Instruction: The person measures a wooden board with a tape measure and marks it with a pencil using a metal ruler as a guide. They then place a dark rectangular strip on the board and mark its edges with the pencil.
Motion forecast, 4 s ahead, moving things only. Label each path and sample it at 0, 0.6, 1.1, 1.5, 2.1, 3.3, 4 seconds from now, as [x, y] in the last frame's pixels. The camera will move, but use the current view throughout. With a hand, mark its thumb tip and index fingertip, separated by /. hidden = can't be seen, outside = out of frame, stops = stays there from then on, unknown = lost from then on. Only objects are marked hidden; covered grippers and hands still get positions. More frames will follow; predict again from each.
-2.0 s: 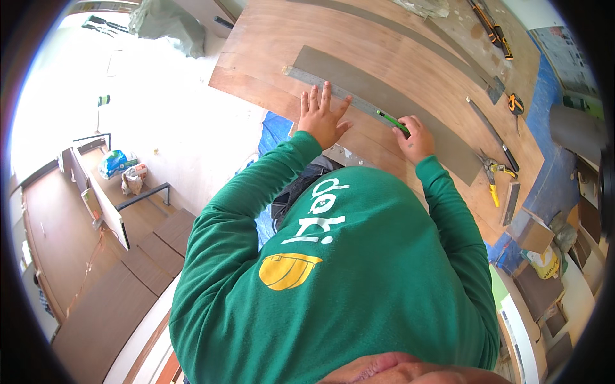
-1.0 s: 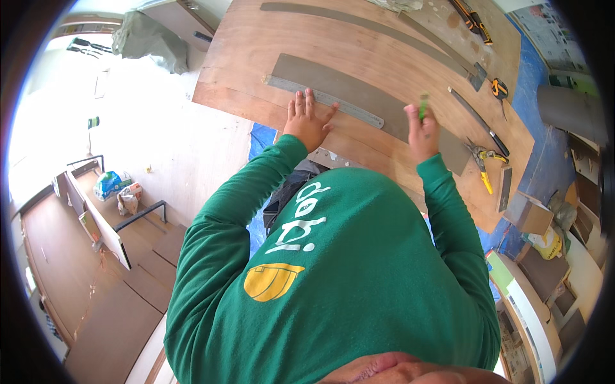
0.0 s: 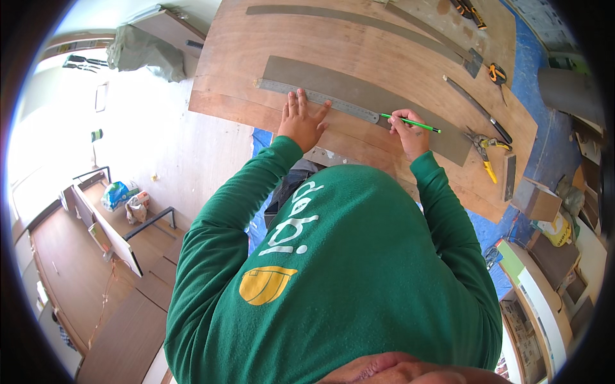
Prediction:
green pencil: [411, 123] [361, 101] [321, 87] [295, 80] [291, 80] [418, 123] [416, 122]
metal ruler: [318, 98] [314, 97] [303, 95] [276, 87] [273, 88] [321, 100] [320, 100]
right hand: [392, 117]/[392, 116] [342, 100]/[343, 96] [304, 88]/[304, 84] [279, 82]/[280, 77] [275, 82]/[276, 78] [400, 120]/[401, 118] [402, 117]/[401, 116]

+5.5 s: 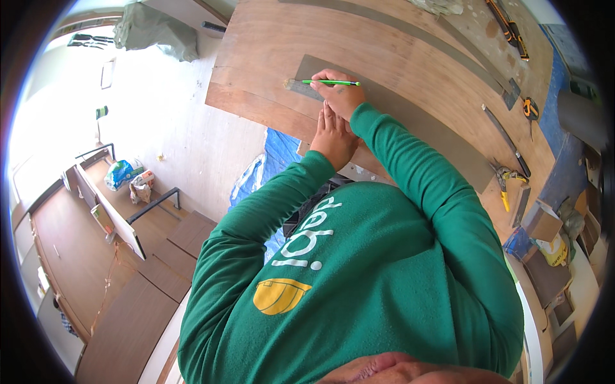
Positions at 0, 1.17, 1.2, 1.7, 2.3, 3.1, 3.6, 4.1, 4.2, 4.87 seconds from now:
green pencil: [332, 83] [482, 171] [489, 171] [492, 179] [490, 177] [460, 157] [422, 150] stops
metal ruler: [307, 90] [353, 111] [353, 111] [352, 103] [347, 116] [350, 118] [367, 117] [373, 117] stops
wide dark gray laminate strip: [402, 109] [402, 109] [402, 109] [405, 107] [405, 107] [364, 94] stops
left hand: [357, 139]/[355, 116] [356, 140]/[361, 115] [355, 140]/[360, 115] [302, 87]/[293, 73] [274, 105]/[275, 102] [277, 106]/[276, 104] [302, 88]/[298, 85] [309, 86]/[304, 84] stops
right hand: [314, 84]/[316, 81] [471, 159]/[465, 166] [476, 162]/[469, 169] [485, 177]/[482, 177] [483, 176]/[483, 175] [450, 161]/[452, 157] [422, 157]/[427, 146] [426, 157]/[431, 150] stops

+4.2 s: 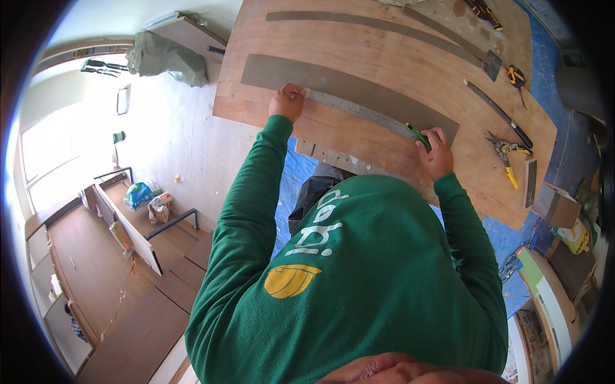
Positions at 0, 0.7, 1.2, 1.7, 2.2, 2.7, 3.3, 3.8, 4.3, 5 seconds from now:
left hand: [302, 92]/[298, 91] [302, 92]/[298, 92] [301, 92]/[298, 92] [303, 92]/[299, 93] [303, 92]/[298, 92] [305, 94]/[301, 91] [351, 137]/[352, 113] [351, 137]/[348, 110] unknown

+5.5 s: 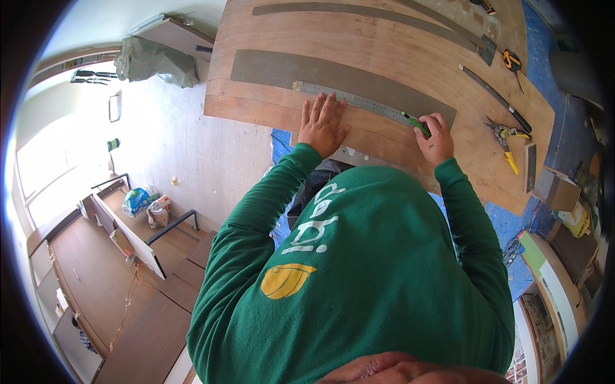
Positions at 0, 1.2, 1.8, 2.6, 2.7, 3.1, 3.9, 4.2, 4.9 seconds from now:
green pencil: hidden [357, 90] [357, 92] [328, 84] [327, 83] [362, 93] [412, 112] [359, 92] [447, 124]
metal ruler: [357, 100] [351, 98] [350, 98] [311, 89] [319, 91] [352, 98] [358, 102] [350, 100] [359, 102]

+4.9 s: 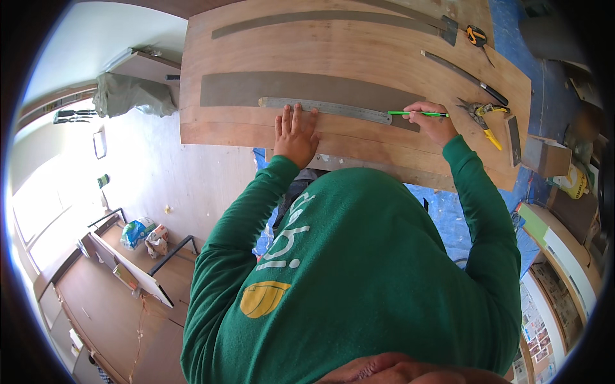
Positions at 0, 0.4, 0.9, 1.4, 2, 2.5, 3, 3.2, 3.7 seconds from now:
green pencil: [418, 113] [423, 117] [363, 102] [391, 108] [420, 138] [412, 135] [430, 131] stops
metal ruler: [327, 108] [327, 108] [327, 108] [327, 109] [325, 108] [332, 110] [358, 119] [361, 116] [362, 114]
right hand: [410, 114]/[404, 112] [416, 117]/[410, 114] [354, 105]/[348, 101] [384, 109]/[378, 107] [411, 123]/[404, 127] [401, 123]/[396, 126] [423, 129]/[423, 126] [423, 131]/[426, 125] [420, 133]/[427, 122]

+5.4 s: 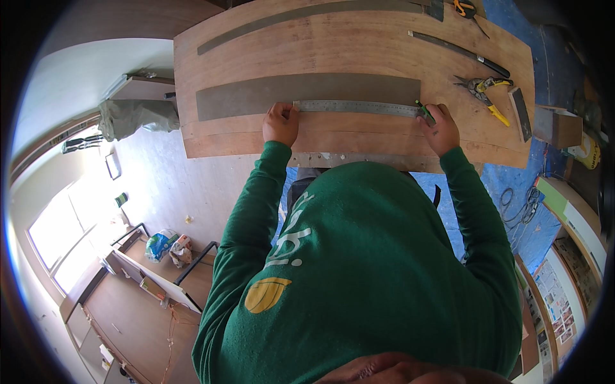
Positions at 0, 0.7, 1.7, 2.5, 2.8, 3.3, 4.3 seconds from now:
green pencil: hidden hidden [425, 112] [425, 117] [425, 115] [424, 113] [414, 105]
left hand: [294, 109]/[290, 111] [294, 109]/[290, 111] [345, 126]/[352, 114] [361, 140]/[363, 117] [361, 137]/[363, 114] stops

